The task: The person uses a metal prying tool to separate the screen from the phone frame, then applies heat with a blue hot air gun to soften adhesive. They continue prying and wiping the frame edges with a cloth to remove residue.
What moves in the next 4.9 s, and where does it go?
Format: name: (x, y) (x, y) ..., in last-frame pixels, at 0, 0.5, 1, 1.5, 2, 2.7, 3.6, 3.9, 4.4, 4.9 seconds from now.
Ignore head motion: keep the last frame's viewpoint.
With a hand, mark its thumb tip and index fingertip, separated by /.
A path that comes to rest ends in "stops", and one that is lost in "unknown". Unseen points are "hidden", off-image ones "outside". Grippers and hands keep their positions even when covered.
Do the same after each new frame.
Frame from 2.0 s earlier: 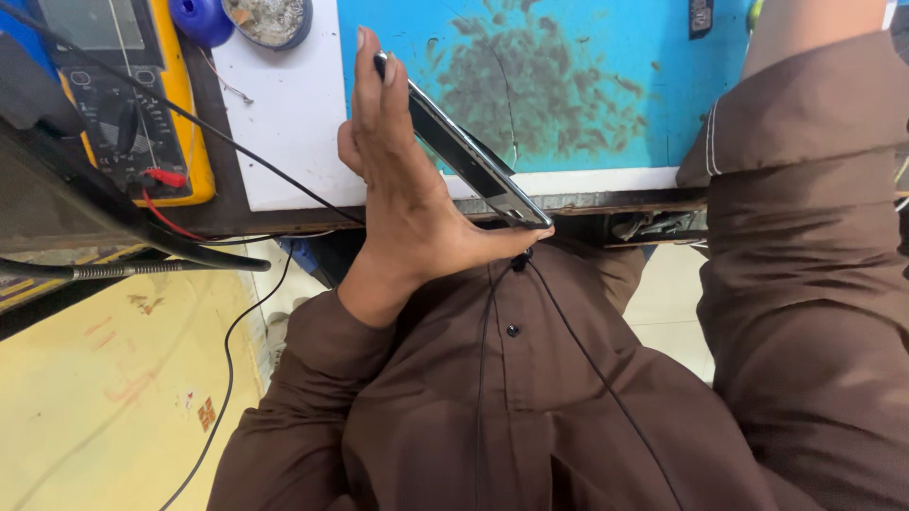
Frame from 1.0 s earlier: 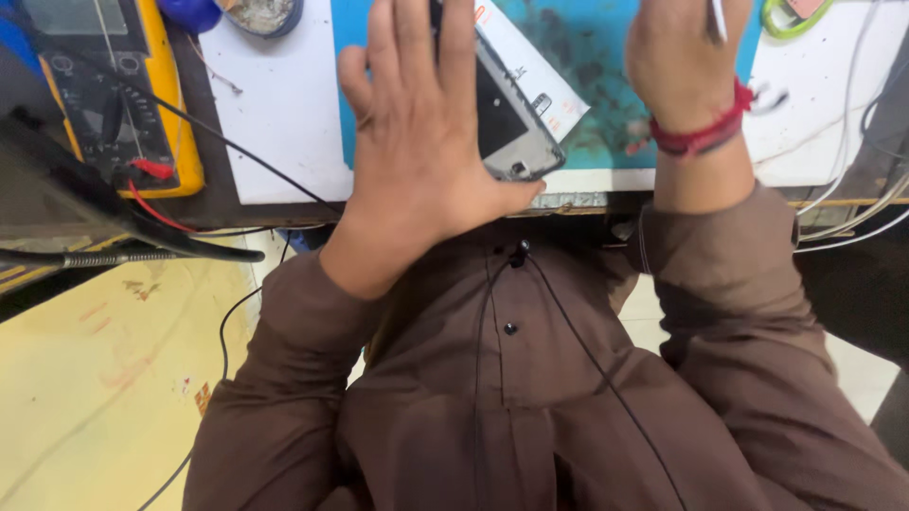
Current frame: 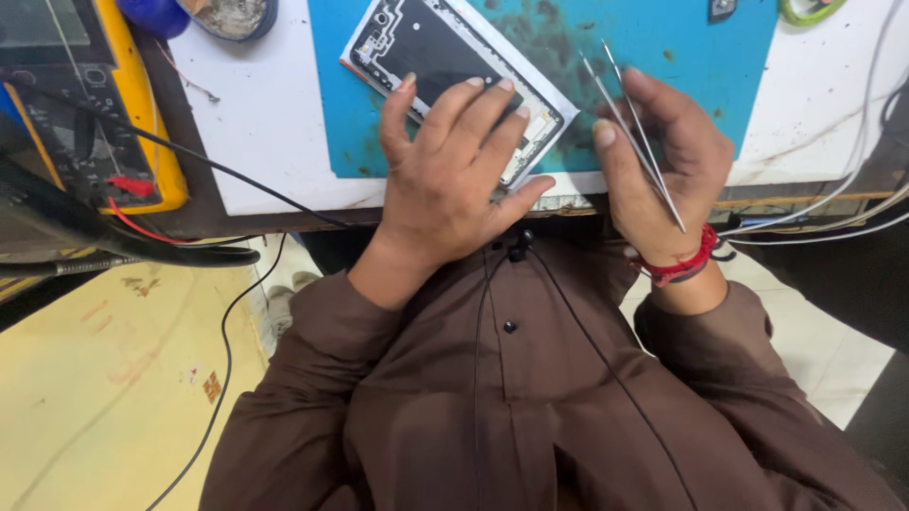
phone frame: (449, 74) (453, 72) (451, 71) (449, 70) (443, 68) (436, 61) (429, 59) (441, 67) (444, 78) (444, 78)
metal tweezers: (639, 142) (619, 199) (610, 196) (602, 182) (574, 145) (537, 84) (535, 33) (622, 19) (629, 199) (624, 185)
left hand: (543, 177)/(520, 107) (542, 160)/(521, 114) (539, 159)/(520, 113) (532, 160)/(523, 111) (531, 159)/(519, 110) (527, 160)/(516, 114) (528, 162)/(513, 116) (529, 160)/(513, 108) (527, 202)/(521, 160) (552, 216)/(527, 164)
right hand: (607, 124)/(627, 82) (592, 167)/(594, 150) (587, 167)/(588, 150) (567, 144)/(564, 127) (536, 112)/(535, 97) (497, 56)/(489, 37) (463, 11)/(465, 20) outside/(524, 19) (579, 208)/(577, 188) (594, 151)/(598, 137)

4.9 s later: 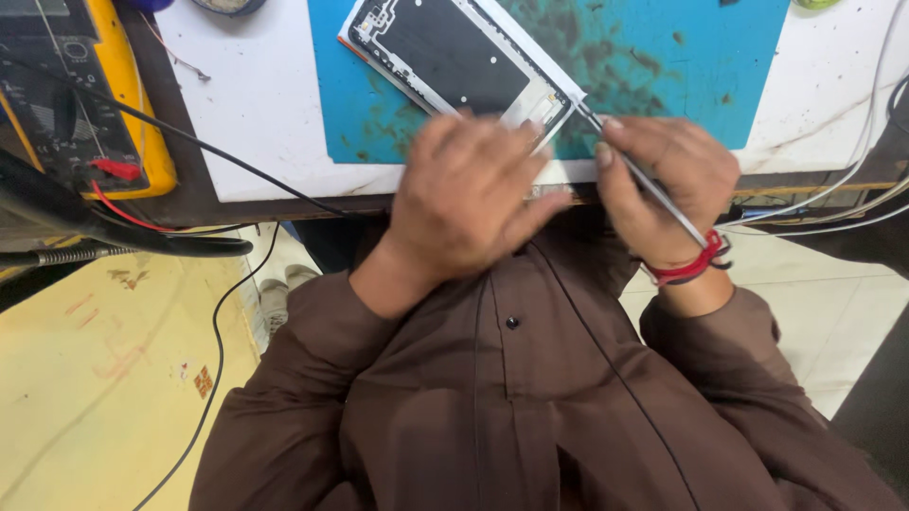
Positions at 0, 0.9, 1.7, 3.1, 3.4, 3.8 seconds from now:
phone frame: (459, 62) (457, 57) (454, 58) (435, 47) stops
metal tweezers: (639, 175) (620, 185) (604, 167) (518, 45) (536, 19) outside
left hand: (566, 206)/(541, 152) (546, 153)/(532, 100) (544, 154)/(528, 103) stops
right hand: (609, 140)/(614, 125) (584, 137)/(587, 127) (571, 124)/(570, 108) (484, 14)/outside outside outside

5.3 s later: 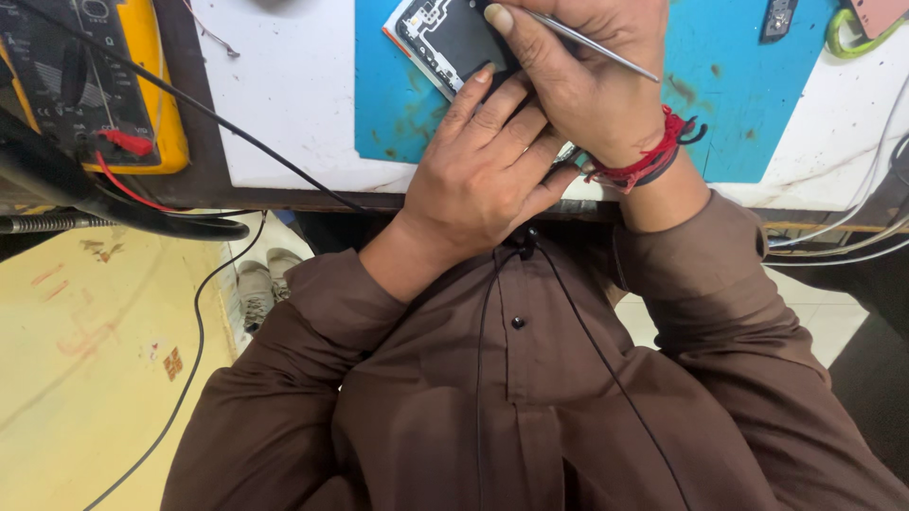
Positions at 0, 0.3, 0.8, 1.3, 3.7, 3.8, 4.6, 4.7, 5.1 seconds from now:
phone frame: (473, 47) (475, 45) (470, 44) (468, 47) (494, 54) (495, 53) (540, 103) (527, 101) (501, 100)
metal tweezers: (582, 41) (584, 42) (578, 41) (580, 33) (701, 16) (718, 19) (737, 146) (728, 151) (673, 210)
left hand: (566, 169)/(566, 119) (568, 170)/(562, 121) (567, 168)/(567, 114) (566, 168)/(564, 117) (569, 171)/(558, 116) (569, 171)/(558, 115) (543, 179)/(572, 21) (553, 173)/(544, 22) (574, 231)/(571, 207)
right hand: (504, 16)/outside (503, 10)/outside (493, 18)/(489, 4) (496, 21)/(490, 5) outside outside (719, 124)/(722, 71) (716, 136)/(710, 88) (651, 197)/(635, 187)

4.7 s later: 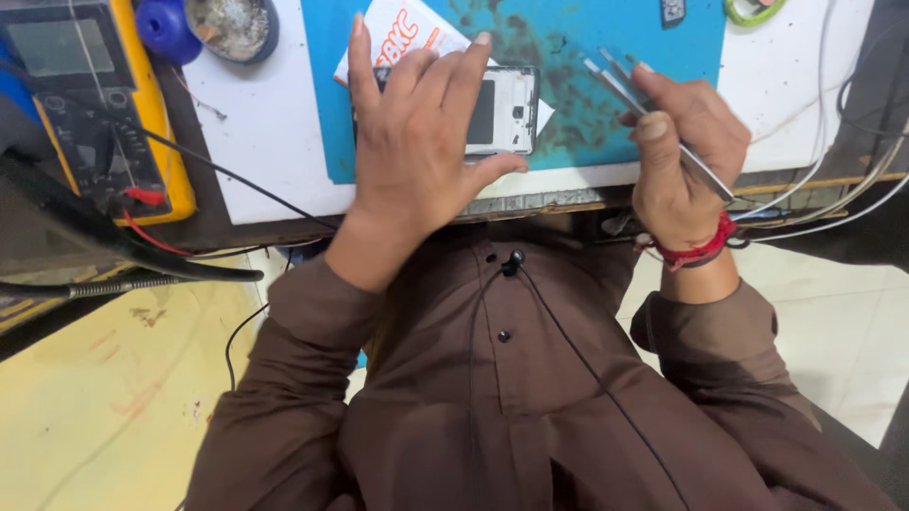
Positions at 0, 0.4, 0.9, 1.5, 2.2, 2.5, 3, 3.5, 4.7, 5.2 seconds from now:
phone frame: (476, 109) (446, 110) (469, 105) (476, 102) (478, 101) (479, 99) (476, 99) (477, 97) (454, 104) (464, 87)
metal tweezers: (665, 128) (632, 191) (652, 134) (587, 121) (593, 106) (583, 111) (580, 116) (569, 118) (593, 65) (777, 63)
left hand: (517, 172)/(479, 40) (533, 220)/(524, 197) (515, 162)/(508, 80) (524, 151)/(497, 75) (531, 149)/(501, 71) (530, 148)/(503, 72) (527, 148)/(500, 71) (525, 149)/(501, 71) (523, 146)/(517, 72) (539, 115)/(526, 38)
right hand: (647, 115)/(639, 74) (609, 182)/(594, 175) (614, 108)/(626, 98) (549, 91)/(556, 71) (554, 82)/(560, 53) (550, 88)/(554, 68) (551, 86)/(556, 63) (536, 95)/(539, 73) (541, 32)/(557, 41) (718, 22)/(739, 19)

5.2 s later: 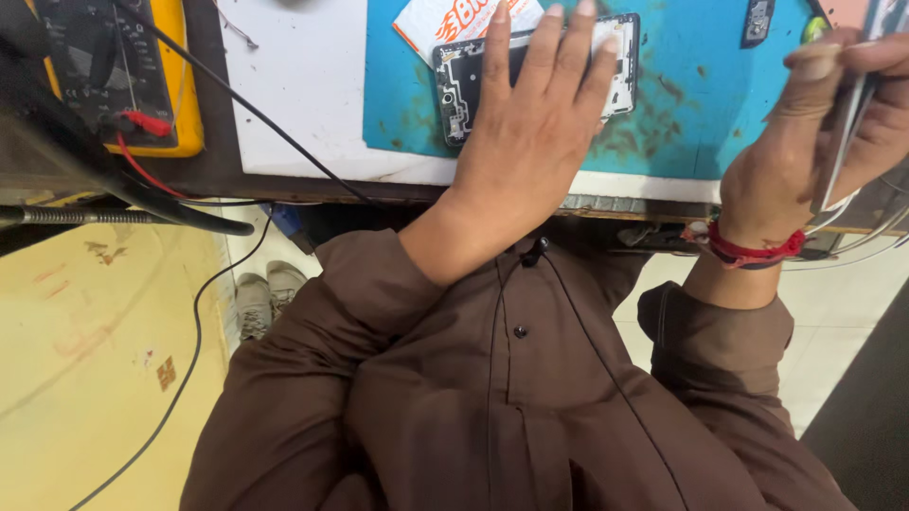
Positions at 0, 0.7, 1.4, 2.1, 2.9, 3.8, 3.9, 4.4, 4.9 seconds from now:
phone frame: (533, 74) (552, 86) (552, 70) (560, 59) (573, 58) (566, 65) stops
metal tweezers: (852, 106) (592, 144) (556, 128) (554, 124) (539, 135) (715, 81) (712, 98) (795, 163) (728, 86)
left hand: (597, 116)/(605, 33) (502, 169)/(408, 30) (510, 153)/(422, 23) (517, 152)/(422, 12) (525, 136)/(434, 3) (529, 152)/(435, 5) (534, 156)/(439, 3) (521, 189)/(515, 163) (386, 104)/(317, 29)
right hand: (803, 54)/(823, 55) (561, 142)/(579, 96) (534, 106)/(533, 84) (527, 96)/(528, 76) (516, 112)/(517, 95) (694, 40)/(696, 25) (690, 53)/(696, 34) (772, 146)/(723, 167) (889, 78)/(887, 70)

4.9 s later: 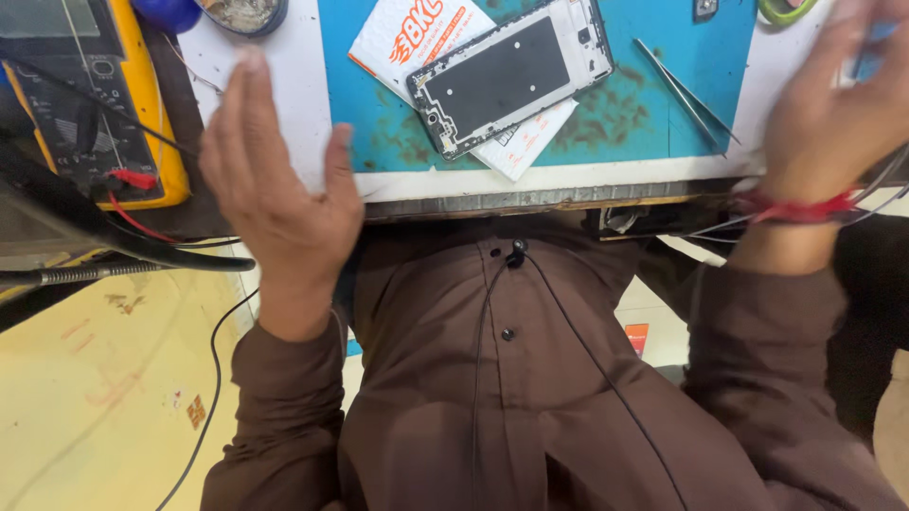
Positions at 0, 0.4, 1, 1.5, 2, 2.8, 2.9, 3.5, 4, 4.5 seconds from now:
blue electric tool with metal tip: (873, 50) (789, 92) (666, 152) (661, 127) (660, 124) (661, 127) (667, 123) (669, 126) (662, 128) (647, 132)
left hand: (340, 130)/(259, 71) (464, 149)/(367, 53) (472, 159)/(404, 63) (474, 162)/(403, 65) (475, 162)/(402, 65) (481, 163)/(412, 66) stops
right hand: (840, 32)/(838, 24) (887, 46)/(878, 72) (641, 175)/(666, 121) (633, 141)/(677, 109) (636, 142)/(677, 109) (637, 142)/(682, 106) (641, 139)/(687, 104) (636, 139)/(689, 109) (636, 138)/(677, 112) (622, 142)/(664, 113)

